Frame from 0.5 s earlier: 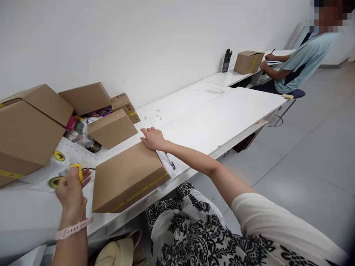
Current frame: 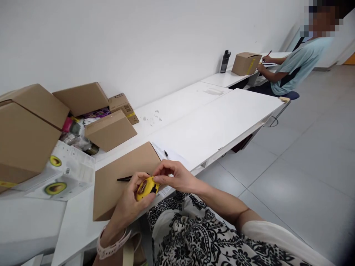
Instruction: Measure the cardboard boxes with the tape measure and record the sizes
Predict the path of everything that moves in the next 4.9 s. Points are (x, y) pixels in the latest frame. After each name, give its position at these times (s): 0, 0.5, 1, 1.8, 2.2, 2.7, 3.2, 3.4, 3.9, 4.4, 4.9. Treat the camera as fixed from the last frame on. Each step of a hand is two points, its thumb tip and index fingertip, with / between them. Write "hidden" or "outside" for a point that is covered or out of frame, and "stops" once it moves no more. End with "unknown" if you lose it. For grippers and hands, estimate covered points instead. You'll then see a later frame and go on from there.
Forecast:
yellow tape measure: (146, 189) (102, 191) (68, 208) (78, 204) (82, 202) (79, 203) (117, 227) (148, 216) (169, 221) (162, 216) (161, 216)
left hand: (153, 193)/(149, 179) (111, 190)/(104, 184) (79, 199)/(78, 202) (84, 195)/(84, 204) (87, 191)/(90, 199) (91, 199)/(92, 196) (117, 217)/(125, 196) (139, 209)/(137, 186) (157, 221)/(163, 196) (151, 217)/(146, 190) (149, 214)/(146, 189)
right hand: (152, 183)/(154, 179) (166, 145)/(169, 145) (153, 153)/(157, 152) (153, 155)/(158, 155) (153, 155)/(158, 156) (154, 155)/(161, 161) (131, 146)/(138, 145) (120, 152)/(125, 148) (127, 154)/(135, 152) stops

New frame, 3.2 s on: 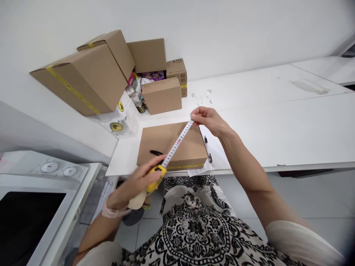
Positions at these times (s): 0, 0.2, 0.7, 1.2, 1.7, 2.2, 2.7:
yellow tape measure: (156, 177) (181, 184) (199, 199) (191, 190) (190, 189) (185, 187) (133, 177)
left hand: (163, 172)/(168, 158) (182, 176)/(181, 155) (198, 196)/(204, 177) (191, 189)/(186, 163) (190, 186)/(185, 162) (182, 183)/(181, 163) (127, 178)/(125, 165)
right hand: (188, 116)/(193, 118) (173, 117)/(177, 115) (175, 122)/(182, 123) (174, 123)/(182, 124) (174, 123)/(182, 124) (173, 115)/(180, 119) (209, 156)/(203, 146)

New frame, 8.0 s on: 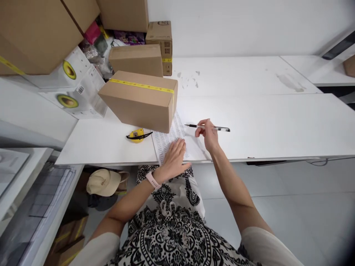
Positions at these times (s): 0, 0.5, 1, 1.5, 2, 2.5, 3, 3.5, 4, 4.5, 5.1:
black and white pen: (207, 127) (199, 132) (202, 127) (204, 126) stops
right hand: (207, 119)/(195, 123) (186, 126)/(187, 129) (184, 130)/(188, 130) (186, 132)/(190, 134) stops

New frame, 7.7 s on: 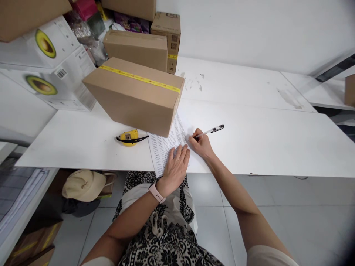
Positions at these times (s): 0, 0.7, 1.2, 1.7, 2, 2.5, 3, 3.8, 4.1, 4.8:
brown cardboard box with yellow tape: (137, 95) (137, 95) (137, 95) (137, 95) (137, 95) (137, 95) (134, 95) (141, 131) (143, 136) (138, 137)
yellow tape measure: (129, 137) (129, 137) (129, 137) (130, 139) (139, 157) (65, 99) (44, 81) (46, 102) (55, 112) (22, 142)
black and white pen: (208, 132) (213, 134) (189, 159) stops
left hand: (183, 166)/(189, 149) (183, 166)/(189, 149) (148, 154)/(150, 148) (136, 147)/(134, 133) (143, 170)/(145, 144) (82, 110)/(83, 91) (59, 81)/(62, 74) (60, 99)/(60, 99) (64, 107)/(62, 107) (41, 133)/(53, 130)
right hand: (189, 138)/(194, 139) (191, 134)/(195, 136) (197, 133)/(192, 124) (198, 132)/(196, 125) (159, 146)/(152, 144) (224, 104)/(217, 115) (183, 123)/(180, 128) (189, 113)/(187, 124) (187, 115)/(188, 123) (181, 116)/(187, 122)

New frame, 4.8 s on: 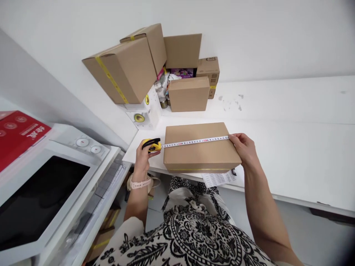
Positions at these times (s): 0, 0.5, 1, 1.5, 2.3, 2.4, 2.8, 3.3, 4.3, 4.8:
brown cardboard box with yellow tape: (201, 147) (201, 147) (201, 147) (201, 147) (201, 147) (201, 147) (201, 147) (201, 147) (201, 147) (201, 139)
yellow tape measure: (152, 146) (155, 141) (155, 141) (156, 141) (190, 184) (199, 189) (220, 191) (212, 183) (154, 177) (158, 154)
left hand: (153, 142)/(153, 141) (157, 139)/(157, 138) (157, 138)/(158, 137) (158, 139)/(157, 138) (197, 202)/(201, 175) (210, 213)/(213, 180) (227, 205)/(226, 177) (219, 188)/(217, 166) (156, 182)/(153, 162) (156, 160)/(158, 139)
right hand: (227, 135)/(231, 139) (228, 135)/(231, 139) (227, 135)/(231, 139) (229, 134)/(228, 138) (227, 112)/(226, 118) (211, 115)/(212, 120) (200, 121)/(204, 125) (199, 123)/(205, 126) (251, 149)/(244, 145) (237, 150)/(238, 136)

